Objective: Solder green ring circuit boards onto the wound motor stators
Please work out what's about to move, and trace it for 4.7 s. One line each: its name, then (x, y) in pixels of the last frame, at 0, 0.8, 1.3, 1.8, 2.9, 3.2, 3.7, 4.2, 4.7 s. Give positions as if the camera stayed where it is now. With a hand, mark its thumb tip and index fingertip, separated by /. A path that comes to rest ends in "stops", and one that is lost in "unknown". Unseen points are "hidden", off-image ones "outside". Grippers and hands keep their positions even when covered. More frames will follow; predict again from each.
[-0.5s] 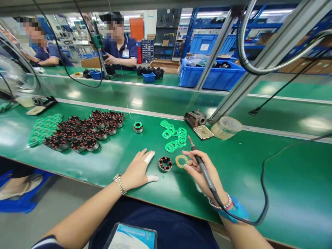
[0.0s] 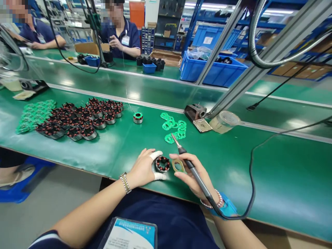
soldering iron: (196, 176) (187, 172) (178, 165) (176, 166) (189, 181) (184, 184) (184, 175) (174, 169) (172, 164)
green ring circuit board: (178, 166) (174, 161) (164, 164) (164, 163) (162, 163) (162, 163) (162, 162) (161, 166) (160, 167)
left hand: (165, 177)/(163, 154) (164, 174)/(163, 158) (164, 173)/(163, 157) (162, 171)/(162, 156) (165, 169)/(162, 156) (164, 169)/(161, 156) (154, 171)/(157, 153) (155, 159)/(153, 150) (159, 161)/(157, 162)
right hand: (174, 170)/(178, 157) (171, 165)/(174, 150) (159, 170)/(166, 154) (160, 165)/(164, 153) (178, 173)/(177, 168) (174, 172)/(171, 168) (168, 176)/(173, 159) (161, 174)/(161, 159) (163, 159)/(160, 152)

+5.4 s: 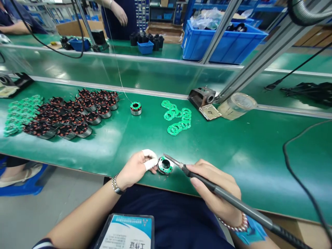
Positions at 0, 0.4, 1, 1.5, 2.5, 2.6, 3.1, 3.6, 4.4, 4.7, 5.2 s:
soldering iron: (218, 191) (217, 189) (216, 184) (187, 171) (178, 178) (190, 178) (214, 187) (213, 188) (193, 178) (181, 174) (180, 178)
left hand: (160, 161)/(157, 163) (159, 160)/(157, 162) (160, 160)/(157, 163) (157, 175)/(161, 171) (159, 164)/(156, 167) (159, 163)/(156, 167) (159, 163)/(155, 165) (158, 163)/(155, 164) (158, 163)/(155, 164) (153, 157)/(153, 155) (163, 169)/(161, 169)
right hand: (191, 177)/(184, 169) (188, 174)/(180, 172) (191, 170)/(185, 162) (169, 168)/(165, 156) (167, 164)/(164, 159) (172, 164)/(171, 160) (187, 174)/(178, 173) (186, 175)/(177, 175) (173, 171)/(168, 166) (164, 170)/(160, 159) (162, 172)/(165, 159)

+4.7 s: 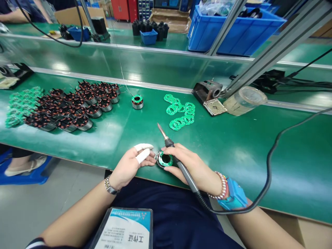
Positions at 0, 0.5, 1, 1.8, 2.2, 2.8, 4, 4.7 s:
soldering iron: (183, 169) (181, 173) (183, 174) (214, 194) (211, 195) (215, 185) (180, 172) (179, 169)
left hand: (154, 151)/(154, 149) (165, 163)/(162, 163) (164, 162)/(162, 164) (160, 159)/(156, 160) (160, 158)/(155, 160) (160, 158)/(155, 159) (149, 164)/(153, 158) (155, 168)/(159, 158)
right hand: (165, 164)/(162, 154) (163, 166)/(166, 153) (167, 160)/(164, 158) (191, 178)/(183, 172) (187, 180)/(177, 175) (190, 168)/(185, 160) (164, 168)/(164, 157) (164, 166)/(163, 155)

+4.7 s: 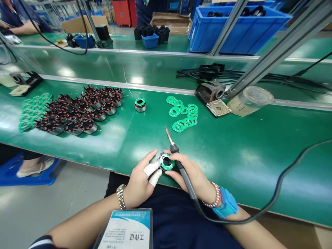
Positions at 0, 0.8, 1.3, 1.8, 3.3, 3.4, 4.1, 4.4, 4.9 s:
soldering iron: (183, 172) (189, 172) (186, 169) (191, 174) (225, 149) (238, 142) (229, 143) (225, 143) (220, 143)
wound motor stator: (166, 163) (171, 162) (167, 158) (173, 164) (142, 113) (143, 110) (138, 77) (129, 74) (129, 74)
green ring circuit board: (167, 162) (172, 160) (169, 156) (175, 162) (142, 112) (143, 108) (131, 81) (126, 70) (126, 70)
stator with green board fitted: (140, 105) (140, 105) (140, 105) (140, 105) (140, 105) (140, 101) (136, 73) (122, 70) (122, 70)
left hand: (158, 171)/(162, 161) (162, 163)/(160, 163) (161, 166)/(163, 156) (159, 165)/(165, 162) (147, 120)/(144, 95) (147, 117)/(147, 94) (146, 76)/(140, 62) (125, 74)/(121, 75) (132, 102)/(130, 100)
right hand: (167, 169)/(166, 158) (171, 167)/(173, 154) (170, 164)/(172, 151) (173, 168)/(174, 156) (202, 141)/(211, 125) (214, 137)/(221, 125) unknown

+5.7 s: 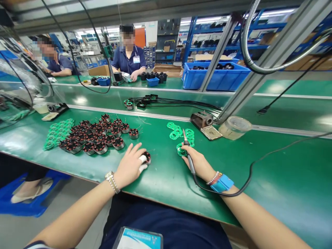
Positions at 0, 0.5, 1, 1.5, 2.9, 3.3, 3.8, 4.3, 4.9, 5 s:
soldering iron: (189, 158) (185, 178) (187, 185) (192, 189) (217, 191) (216, 191) (215, 191) (220, 191) (255, 152) (252, 152)
wound motor stator: (146, 158) (151, 170) (151, 170) (158, 175) (166, 168) (166, 167) (166, 168) (166, 168) (166, 171) (166, 171)
green ring circuit board: (182, 151) (179, 170) (177, 176) stops
left hand: (144, 162)/(148, 158) (148, 181)/(144, 162) (145, 179)/(143, 155) (161, 186)/(158, 165) (160, 181)/(167, 166) stops
right hand: (184, 155)/(179, 148) (177, 172)/(175, 165) (181, 181)/(175, 172) (179, 180)/(177, 172) (196, 182)/(190, 181) (195, 182)/(190, 180) (195, 183)/(189, 182) (197, 183)/(192, 182) (237, 138)/(235, 134) (233, 140)/(232, 137)

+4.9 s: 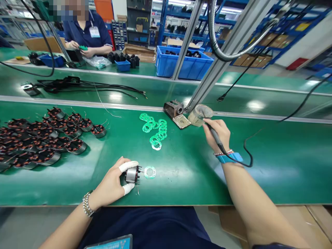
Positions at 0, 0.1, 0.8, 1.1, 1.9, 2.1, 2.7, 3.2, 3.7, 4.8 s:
soldering iron: (215, 136) (213, 137) (207, 147) (176, 186) (173, 177) (169, 178) (151, 178) (152, 178) (150, 182) (165, 194)
green ring circuit board: (150, 172) (150, 172) (150, 172) (156, 175) (158, 169) (159, 167) (141, 175) (143, 176) (142, 175) (140, 176)
left hand: (130, 180)/(139, 163) (130, 180)/(139, 163) (132, 181)/(138, 163) (136, 185)/(138, 165) (142, 186)/(138, 166) (142, 186)/(139, 167) (139, 185)/(138, 166) (139, 185)/(138, 166) (138, 184)/(138, 166) (141, 182)/(137, 167)
right hand: (202, 124)/(200, 121) (199, 126)/(198, 124) (188, 142)/(186, 140) (166, 178)/(160, 176) (157, 169)/(161, 158) (153, 169)/(156, 155) (132, 187)/(136, 164) (133, 188)/(138, 166) (134, 182)/(136, 167) (151, 186)/(149, 179)

